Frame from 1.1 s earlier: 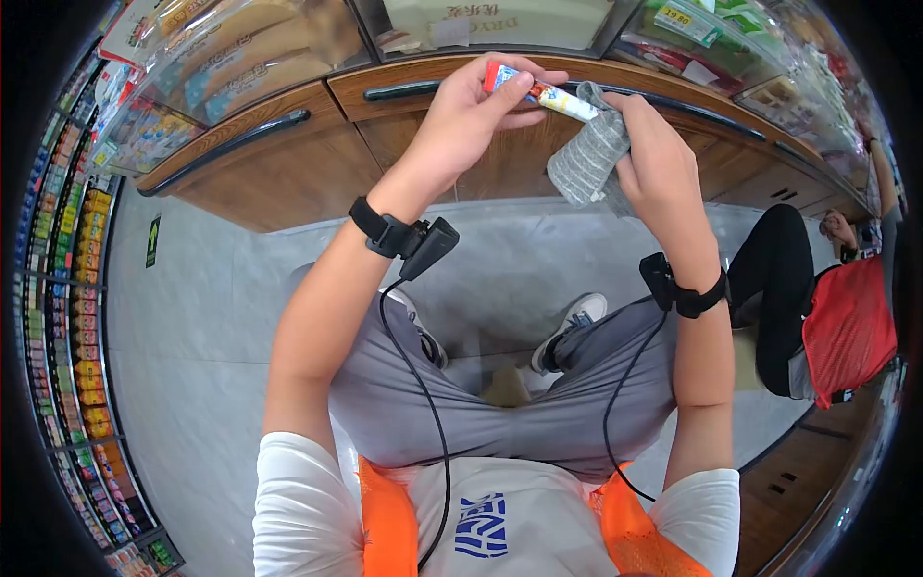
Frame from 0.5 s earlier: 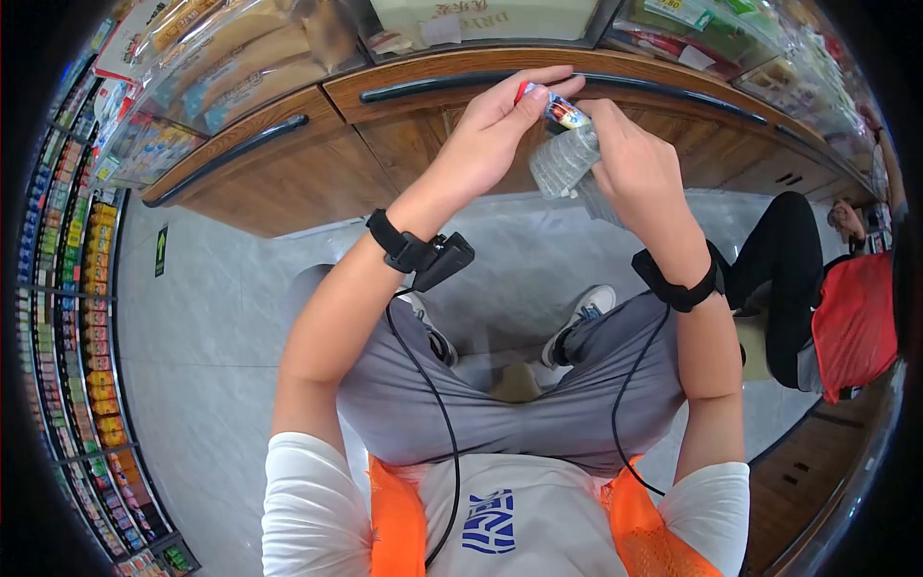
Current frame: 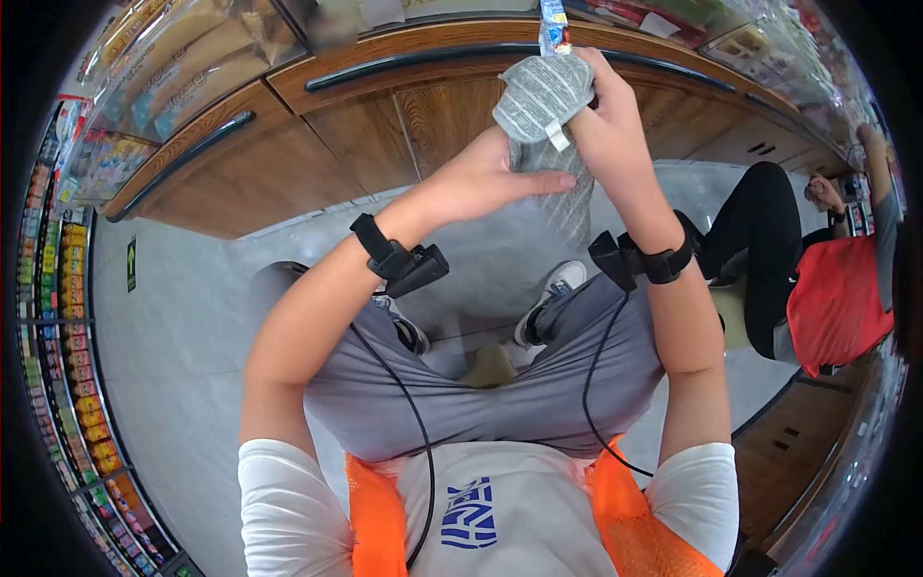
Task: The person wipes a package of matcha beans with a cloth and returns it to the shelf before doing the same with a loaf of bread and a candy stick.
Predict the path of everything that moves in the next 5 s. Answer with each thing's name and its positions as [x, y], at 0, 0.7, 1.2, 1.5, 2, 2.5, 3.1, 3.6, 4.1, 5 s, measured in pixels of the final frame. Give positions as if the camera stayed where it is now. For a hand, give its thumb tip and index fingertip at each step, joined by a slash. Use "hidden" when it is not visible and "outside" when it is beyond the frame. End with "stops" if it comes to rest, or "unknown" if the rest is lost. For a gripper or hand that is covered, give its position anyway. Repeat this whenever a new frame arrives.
colorful candy stick with red ends: [552, 40] [619, 58] [603, 42] [626, 16] [500, 19] [504, 17] [505, 24] [495, 30] [483, 23] [547, 88]
gray striped cloth: [545, 113] [526, 82] [467, 66] [419, 69] [442, 56] [455, 75] [417, 80] [429, 72] [428, 83] [496, 123]
left hand: [576, 182]/[561, 126] [506, 84]/[516, 103] [441, 53]/[460, 61] [392, 40]/[426, 37] [406, 22]/[435, 15] [442, 44]/[465, 35] [418, 33]/[388, 26] [406, 33]/[401, 26] [387, 14]/[417, 21] [513, 117]/[522, 117]
right hand: [558, 88]/[547, 60] [655, 42]/[604, 47] [702, 45]/[649, 32] [724, 56]/[681, 27] [560, 63]/[547, 39] [505, 98]/[518, 68] [514, 89]/[529, 65] [529, 86]/[539, 63] [524, 87]/[531, 67] [552, 61]/[535, 70]

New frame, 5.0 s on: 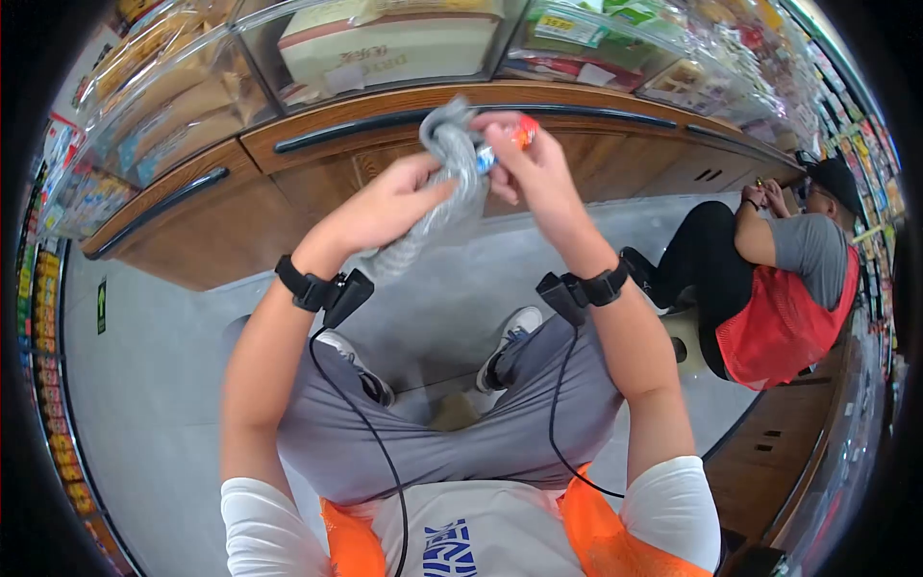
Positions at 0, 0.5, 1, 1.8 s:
colorful candy stick with red ends: [487, 154] [530, 120] hidden hidden
gray striped cloth: [444, 188] [412, 213] [335, 237] [285, 253]
left hand: [459, 183]/[468, 180] [424, 176]/[436, 182] [337, 190]/[345, 203] [272, 205]/[295, 182]
right hand: [491, 131]/[477, 138] [617, 66]/[603, 77] unknown

